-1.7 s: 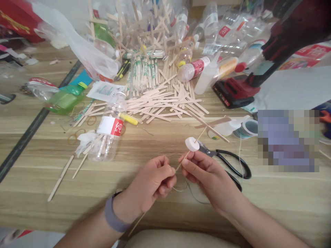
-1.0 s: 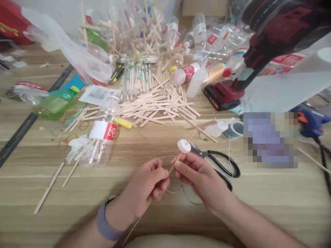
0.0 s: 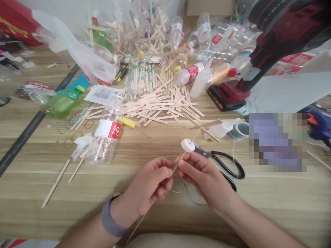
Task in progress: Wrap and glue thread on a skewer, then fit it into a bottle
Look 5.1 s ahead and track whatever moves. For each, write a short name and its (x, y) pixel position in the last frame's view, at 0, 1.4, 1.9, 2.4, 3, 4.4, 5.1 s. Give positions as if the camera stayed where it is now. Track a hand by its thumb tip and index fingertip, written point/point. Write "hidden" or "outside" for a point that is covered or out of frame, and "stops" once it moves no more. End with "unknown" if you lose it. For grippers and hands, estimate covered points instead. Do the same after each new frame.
thin thread: (185, 187) (185, 186) (185, 186) (185, 187) (186, 187) (184, 193) (183, 194)
left hand: (172, 173)/(171, 168) (173, 174)/(168, 169) (173, 174)/(168, 169) (171, 172)/(168, 167) (172, 165)/(171, 173) (175, 175)/(171, 174) (177, 171)/(171, 177)
right hand: (176, 159)/(181, 167) (177, 159)/(181, 168) (178, 161)/(180, 170) (178, 160)/(180, 168) (180, 160)/(181, 167) (179, 162)/(182, 171) (176, 168)/(172, 170)

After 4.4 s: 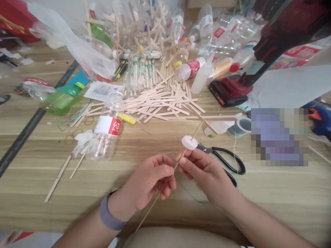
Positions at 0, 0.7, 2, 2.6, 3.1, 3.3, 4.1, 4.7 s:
left hand: (175, 170)/(172, 169) (177, 166)/(172, 172) (175, 164)/(176, 168) (176, 162)/(173, 169) (178, 166)/(173, 176) (177, 166)/(172, 175) stops
right hand: (180, 158)/(183, 166) (176, 163)/(173, 166) (177, 162)/(178, 170) (177, 163)/(178, 171) (177, 166)/(178, 173) (176, 165)/(177, 172) stops

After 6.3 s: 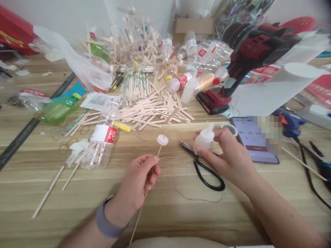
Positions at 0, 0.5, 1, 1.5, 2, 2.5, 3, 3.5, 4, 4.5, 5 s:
glue bottle with yellow-green label: (205, 139) (196, 151) (201, 149) (196, 157) (194, 157) (194, 160) (194, 161) (194, 161) (207, 156) (197, 162) (194, 163)
left hand: (159, 158)/(155, 167) (159, 158)/(157, 165) (161, 158)/(158, 169) (162, 159)/(160, 168) (162, 158)/(160, 167) (162, 159)/(161, 163) (163, 161)/(162, 163) stops
right hand: (196, 146)/(204, 139) (188, 154)/(192, 144) (196, 156)/(197, 142) (188, 165)/(191, 149) (187, 164)/(190, 149) (186, 167)/(189, 151) (186, 166)/(188, 151) (185, 165)/(189, 152) (194, 162)/(201, 147) (187, 167)/(193, 153) (186, 168)/(190, 154)

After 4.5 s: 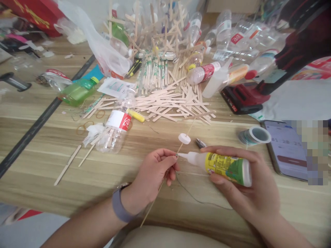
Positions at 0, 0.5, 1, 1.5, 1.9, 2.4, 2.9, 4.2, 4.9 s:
glue bottle with yellow-green label: (223, 166) (219, 166) (220, 166) (227, 165) (223, 165) (222, 167) (222, 169) (225, 169) (224, 173)
right hand: (208, 168)/(218, 155) (206, 169)/(214, 155) (206, 168)/(215, 155) (211, 166)/(221, 153) (210, 168)/(217, 154) (207, 168)/(218, 156) (206, 171)/(215, 157) (210, 169)/(215, 157) (206, 174)/(212, 163)

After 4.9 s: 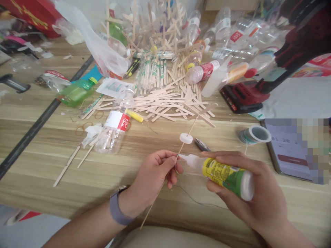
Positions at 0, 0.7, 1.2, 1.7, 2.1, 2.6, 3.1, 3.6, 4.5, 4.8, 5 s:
glue bottle with yellow-green label: (222, 174) (227, 172) (225, 173) (224, 174) (224, 174) (235, 167) (230, 167) (229, 169) (226, 172) stops
right hand: (204, 175)/(210, 164) (210, 172)/(217, 160) (203, 176)/(211, 161) (204, 175)/(210, 162) (205, 174)/(211, 161) (217, 171)/(227, 153) (212, 171)/(222, 155) (211, 170)/(219, 158) (207, 171)/(215, 162) stops

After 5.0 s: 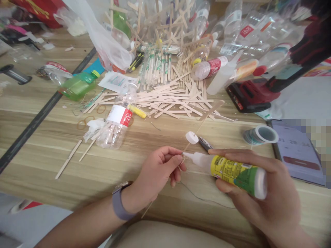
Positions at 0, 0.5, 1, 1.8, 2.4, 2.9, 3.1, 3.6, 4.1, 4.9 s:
wooden skewer with white cap and stick rotor: (184, 152) (184, 151) (185, 152) (183, 155) (181, 154) (185, 162) (186, 160) (188, 159) (188, 157) (186, 157)
glue bottle with yellow-green label: (233, 172) (242, 169) (245, 169) (244, 169) (245, 158) (226, 158) (236, 154) (258, 147) (245, 149) (238, 154)
left hand: (185, 156)/(183, 157) (184, 155)/(183, 157) (185, 155)/(184, 156) (183, 155)/(185, 156) (182, 153)/(182, 156) (190, 158)/(187, 164) (188, 159)/(187, 163) (189, 161)/(187, 163) (188, 161)/(186, 161) (187, 160)/(185, 159)
right hand: (210, 171)/(219, 162) (223, 170)/(234, 155) (227, 168)/(237, 155) (223, 169)/(236, 155) (231, 159)/(238, 146) (245, 143)/(214, 147) (255, 139)/(224, 144) (288, 139)/(262, 141) (240, 146)/(233, 142) (226, 153)/(228, 145)

